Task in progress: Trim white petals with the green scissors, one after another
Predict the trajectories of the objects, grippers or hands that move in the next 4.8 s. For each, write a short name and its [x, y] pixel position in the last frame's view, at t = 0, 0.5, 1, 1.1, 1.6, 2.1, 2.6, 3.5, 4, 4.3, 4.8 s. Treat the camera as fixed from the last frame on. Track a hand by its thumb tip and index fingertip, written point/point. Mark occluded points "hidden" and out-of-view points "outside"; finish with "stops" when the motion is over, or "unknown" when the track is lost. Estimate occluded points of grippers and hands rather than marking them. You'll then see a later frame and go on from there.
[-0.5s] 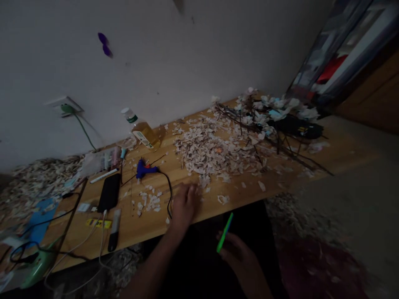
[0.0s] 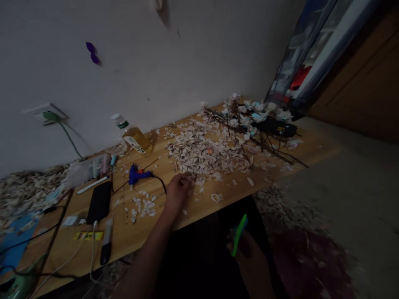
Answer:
green and blue scissors: [239, 234] [191, 209] [185, 216] [188, 218] [194, 212] [198, 206] [196, 215] [190, 238] [193, 239] [193, 245] [192, 241]
white petal: [192, 178] [180, 206] [174, 220] [175, 220] [177, 222] [180, 218] [174, 219] [170, 229] [170, 228] stops
left hand: [191, 179]/[190, 181] [183, 211]/[179, 202] [180, 224]/[176, 223] [179, 224]/[176, 224] [181, 226]/[182, 222] [182, 223]/[180, 224] [176, 221]/[173, 220] [178, 232]/[177, 228] [176, 235]/[175, 229] [176, 234]/[174, 230] [180, 236]/[178, 233]
right hand: [227, 241]/[228, 232] [180, 222]/[193, 202] [180, 228]/[193, 209] [180, 229]/[194, 210] [183, 227]/[196, 207] [192, 220]/[202, 203] [189, 229]/[200, 211] [190, 257]/[192, 248] [191, 259]/[193, 252] [189, 265]/[193, 253] [194, 261]/[196, 250]

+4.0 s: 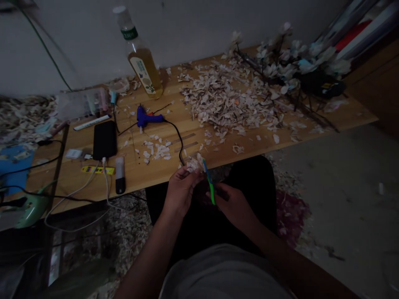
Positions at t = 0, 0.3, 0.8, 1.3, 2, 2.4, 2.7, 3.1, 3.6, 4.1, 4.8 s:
white petal: [194, 165] [193, 166] [195, 167] [195, 168] [197, 167] [197, 169] [197, 169] [196, 171] [200, 173] [196, 176] [196, 175]
left hand: [203, 170]/[197, 167] [202, 170]/[195, 169] [204, 173]/[199, 172] [203, 174]/[198, 170] [203, 174]/[197, 172] [205, 174]/[202, 173] [204, 175]/[201, 174] [205, 176]/[203, 174] [205, 179]/[204, 181] [202, 181]/[201, 186] [203, 176]/[201, 178]
right hand: [209, 194]/[208, 191] [207, 198]/[208, 191] [209, 197]/[209, 190] [214, 196]/[215, 186] [215, 195]/[216, 186] [209, 200]/[208, 193] [211, 198]/[209, 190] [213, 198]/[210, 190] [216, 199]/[213, 191] [215, 200]/[210, 193] [215, 197]/[211, 189]

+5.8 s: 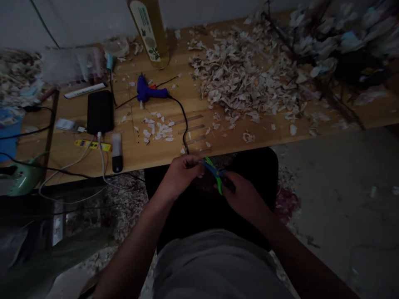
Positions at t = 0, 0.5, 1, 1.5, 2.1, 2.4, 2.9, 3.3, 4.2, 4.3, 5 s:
green and blue scissors: [215, 173] [216, 173] [215, 173] [215, 173] [213, 173] [214, 173] [215, 175] [213, 176] [214, 176] [215, 177] [231, 168]
right hand: [221, 185]/[218, 177] [221, 186]/[217, 177] [219, 186]/[215, 177] [220, 187]/[215, 177] [217, 186]/[213, 176] [218, 187]/[215, 177] [221, 186]/[216, 180] [215, 189]/[212, 182] [212, 188]/[209, 186] [211, 190]/[207, 183] [218, 176]/[216, 177]

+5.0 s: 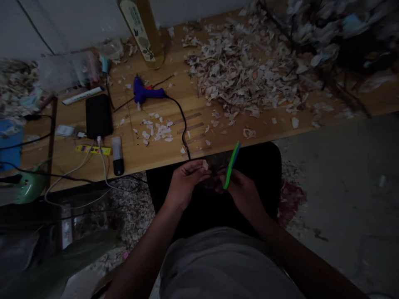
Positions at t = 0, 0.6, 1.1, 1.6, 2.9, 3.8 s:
green and blue scissors: [232, 165] [235, 165] [243, 179] [235, 170] [241, 168] [238, 166]
white petal: [205, 165] [183, 163] [141, 128] hidden hidden hidden
left hand: [209, 169]/[205, 163] [183, 162]/[183, 161] [139, 131]/[143, 125] [225, 141]/[231, 131] [171, 154]/[170, 141] [233, 96]/[229, 100]
right hand: [220, 175]/[218, 175] [221, 175]/[220, 170] [248, 180]/[241, 176] [243, 171]/[237, 165] [247, 169]/[241, 162] [245, 167]/[240, 160]

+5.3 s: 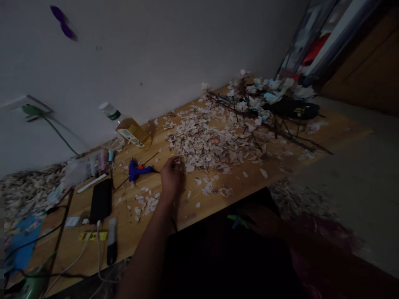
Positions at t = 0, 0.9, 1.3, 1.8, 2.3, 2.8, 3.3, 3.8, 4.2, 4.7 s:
green and blue scissors: [238, 220] [206, 251] [199, 255] [199, 252] [200, 255] [199, 254] [200, 253] [202, 259] [200, 256] [203, 253]
white petal: [177, 161] [182, 232] [177, 237] [173, 243] [176, 241] [178, 243] [176, 247] [180, 255] [182, 254] [181, 252]
left hand: [181, 162]/[181, 158] [181, 225]/[179, 215] [183, 234]/[178, 218] [178, 244]/[174, 223] [183, 245]/[176, 229] [186, 247]/[179, 233] [184, 247]/[182, 240] [191, 255]/[185, 244] [192, 252]/[186, 242] [192, 253]/[187, 242]
right hand: [245, 221]/[238, 213] [202, 272]/[204, 256] [197, 277]/[199, 269] [198, 271]/[199, 263] [200, 275]/[200, 264] [199, 273]/[199, 262] [204, 272]/[199, 258] [201, 278]/[202, 265] [199, 276]/[199, 261] [205, 273]/[202, 258]

